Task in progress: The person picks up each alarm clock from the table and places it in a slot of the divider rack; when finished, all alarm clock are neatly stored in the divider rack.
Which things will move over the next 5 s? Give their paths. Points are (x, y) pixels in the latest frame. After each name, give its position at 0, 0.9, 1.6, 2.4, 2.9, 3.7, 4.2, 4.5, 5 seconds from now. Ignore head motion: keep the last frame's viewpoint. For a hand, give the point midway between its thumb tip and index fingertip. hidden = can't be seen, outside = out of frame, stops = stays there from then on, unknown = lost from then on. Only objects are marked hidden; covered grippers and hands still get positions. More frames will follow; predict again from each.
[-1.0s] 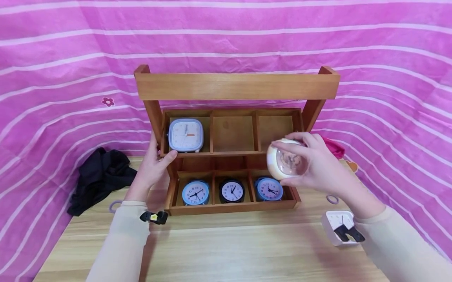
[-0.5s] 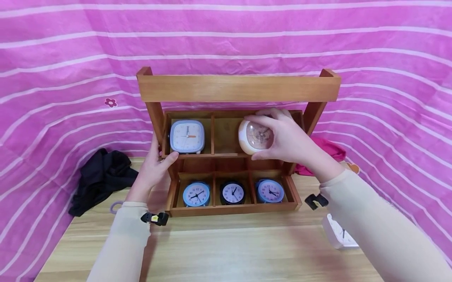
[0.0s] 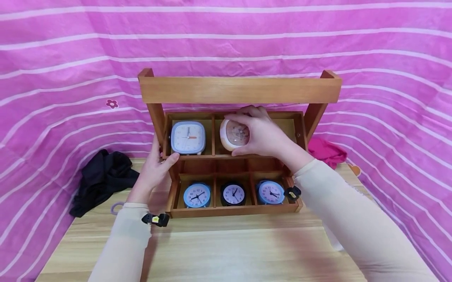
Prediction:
white square alarm clock: (334, 237) (334, 237) (334, 237) (334, 237) (334, 237) (338, 227) (339, 226) (337, 205) (316, 160)
right hand: (225, 136) (222, 141) (222, 142) (290, 166) (322, 211) (327, 234) (328, 231) (327, 209) (304, 161)

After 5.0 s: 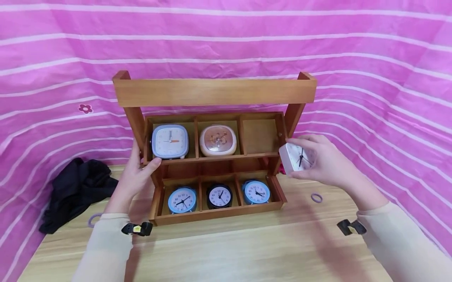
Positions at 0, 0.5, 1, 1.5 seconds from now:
white square alarm clock: (297, 158) (272, 138) (261, 135) (260, 137)
right hand: (287, 159) (261, 138) (249, 136) (248, 137)

